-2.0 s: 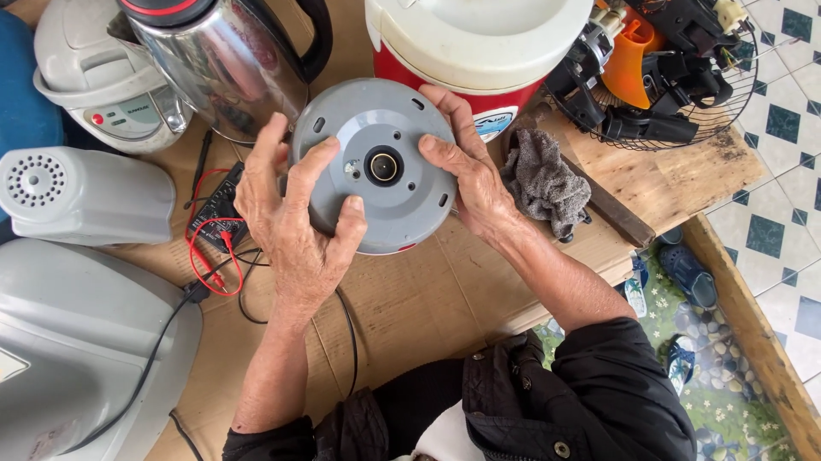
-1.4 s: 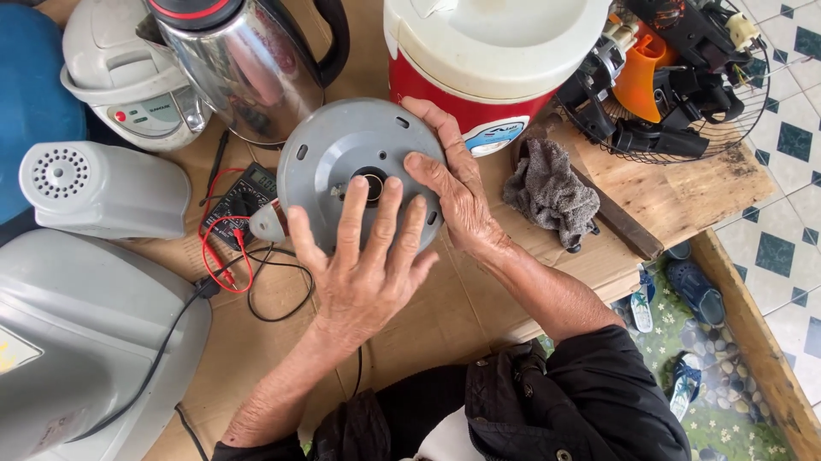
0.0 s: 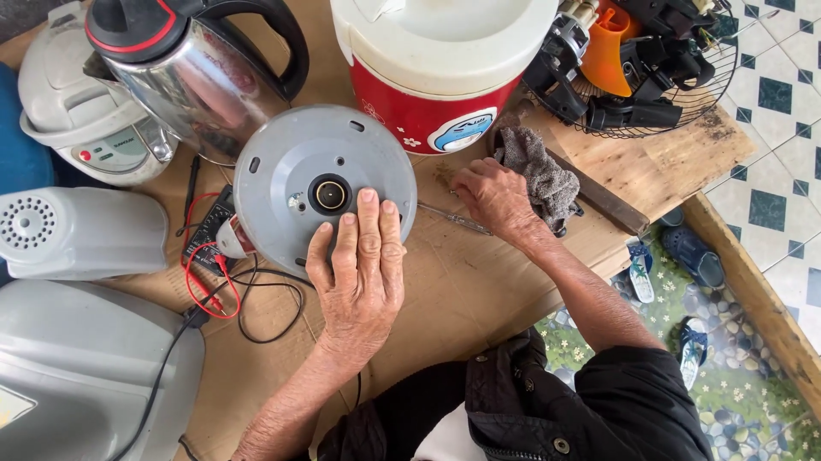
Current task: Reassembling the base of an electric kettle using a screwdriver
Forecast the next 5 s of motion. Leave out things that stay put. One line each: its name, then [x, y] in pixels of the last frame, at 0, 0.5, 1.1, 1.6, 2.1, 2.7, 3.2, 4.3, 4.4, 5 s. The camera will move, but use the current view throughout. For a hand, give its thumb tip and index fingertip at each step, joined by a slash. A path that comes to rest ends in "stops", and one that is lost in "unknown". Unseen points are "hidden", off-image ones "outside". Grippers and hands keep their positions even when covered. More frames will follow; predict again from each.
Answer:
left hand: [396, 251]/[388, 204] [387, 245]/[394, 209] [390, 256]/[397, 224] [392, 252]/[399, 221] [391, 248]/[396, 233] [384, 245]/[389, 240] [382, 246]/[386, 239] [381, 242]/[385, 228] stops
right hand: [457, 191]/[462, 189] [447, 191]/[453, 190] [307, 201]/[303, 213] [303, 202]/[320, 204] [288, 197]/[310, 201] [295, 194]/[329, 201] [287, 233]/[310, 202] [284, 208]/[304, 198] [284, 207]/[305, 198] [291, 207]/[308, 205]

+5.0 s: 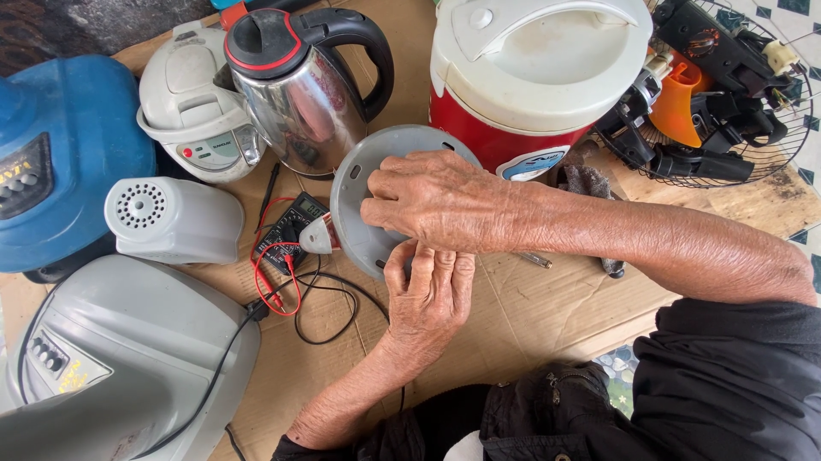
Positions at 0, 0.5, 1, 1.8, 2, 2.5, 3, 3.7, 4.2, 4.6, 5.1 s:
right hand: [379, 217]/[395, 216] [375, 204]/[397, 214] [373, 205]/[400, 213] [359, 220]/[397, 199] [358, 224]/[377, 203] [378, 208]/[403, 212] [379, 222]/[388, 218] [372, 212]/[390, 214] [370, 201]/[387, 212] [375, 198]/[389, 206] [368, 228]/[378, 205]

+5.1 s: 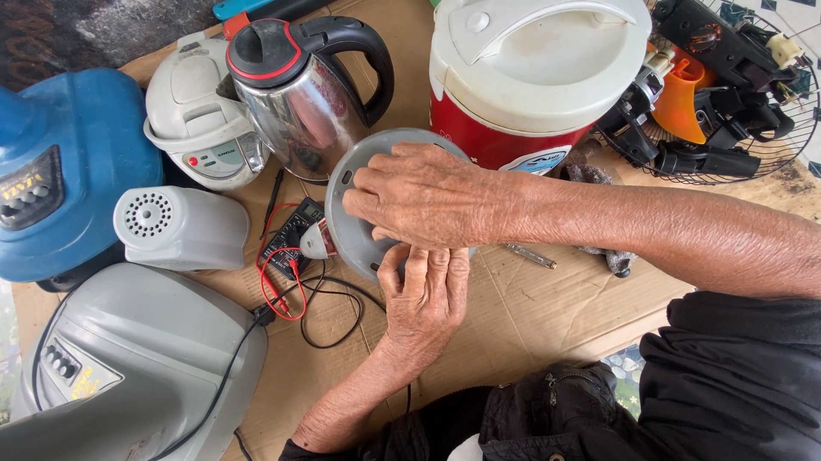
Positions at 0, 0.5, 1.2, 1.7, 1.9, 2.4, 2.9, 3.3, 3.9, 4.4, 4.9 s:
right hand: [370, 234]/[379, 210] [361, 228]/[380, 207] [372, 201]/[389, 201] [365, 213]/[390, 212] [366, 224]/[388, 221] [383, 218]/[387, 212] [361, 195]/[393, 192] [381, 209]/[396, 214] [379, 207]/[391, 203] [374, 206]/[395, 203] [366, 197]/[384, 203]

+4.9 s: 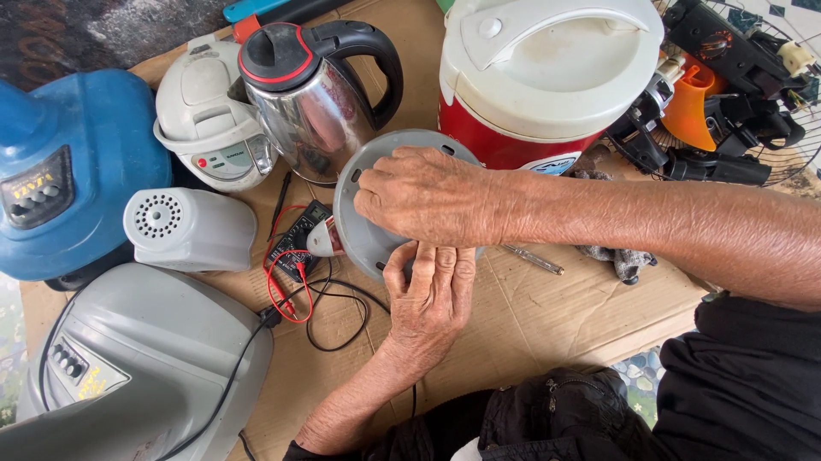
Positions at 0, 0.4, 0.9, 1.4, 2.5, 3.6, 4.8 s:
clear screwdriver with brass cap: [531, 257] [531, 257] [531, 257] [531, 257] [531, 257] [531, 257] [474, 172]
left hand: [457, 265]/[464, 242] [457, 265]/[467, 236] [462, 270]/[467, 251] [461, 267]/[466, 248] [457, 264]/[461, 254] [474, 272]/[465, 221] [452, 243]/[468, 223]
right hand: [375, 202]/[393, 208] [382, 210]/[390, 211] [377, 217]/[393, 219] [380, 206]/[396, 210] [383, 214]/[394, 214] [526, 254]/[541, 237] [517, 149]/[484, 151]

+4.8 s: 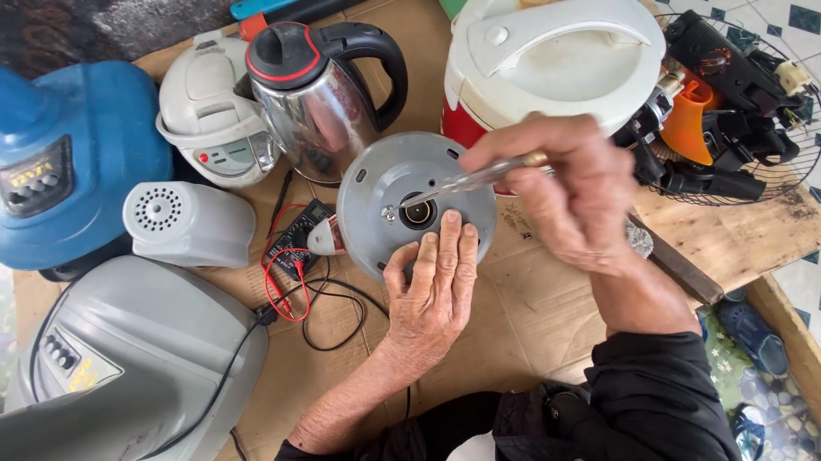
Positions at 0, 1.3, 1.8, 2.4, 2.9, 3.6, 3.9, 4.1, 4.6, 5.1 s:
clear screwdriver with brass cap: [477, 178] hidden [377, 209] [377, 210] [377, 211] [383, 196] [386, 214] [388, 225] [377, 213] [367, 201]
left hand: [450, 248]/[467, 228] [465, 255]/[460, 238] [458, 257]/[459, 252] [447, 257]/[455, 248] [444, 253]/[459, 247] [453, 252]/[453, 260] [458, 257]/[461, 247] [455, 256]/[461, 242] [449, 255]/[465, 247] [456, 257]/[458, 250]
right hand: [519, 158]/[486, 158] [414, 213]/[373, 219] [360, 217]/[351, 191] [396, 222]/[350, 231] [344, 201]/[347, 192] [357, 206]/[367, 191] [354, 233]/[339, 195] [385, 224]/[355, 215] [337, 220]/[327, 196] [359, 209]/[355, 184]

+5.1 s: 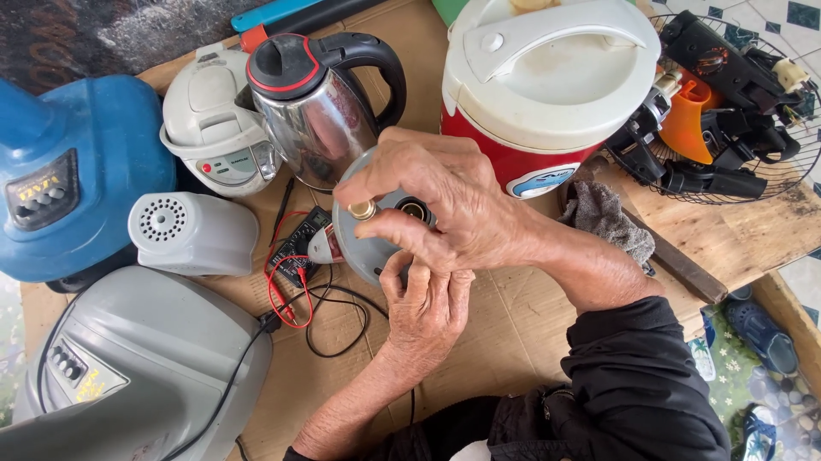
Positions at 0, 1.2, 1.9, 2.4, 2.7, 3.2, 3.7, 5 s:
clear screwdriver with brass cap: [366, 209] hidden [376, 225] [381, 204] [376, 219] [384, 197] [367, 190] [527, 236]
left hand: [457, 262]/[459, 255] [456, 258]/[460, 252] [438, 263]/[446, 261] [464, 263]/[457, 252] [423, 251]/[436, 252] [464, 268]/[449, 238] [442, 254]/[452, 238] [468, 266]/[439, 221]
right hand: [358, 217]/[354, 192] [349, 218]/[337, 182] [343, 229]/[372, 211] [364, 232]/[359, 206] [338, 237]/[376, 205] [374, 198]/[354, 196] [334, 213]/[335, 167] [501, 220]/[492, 198]

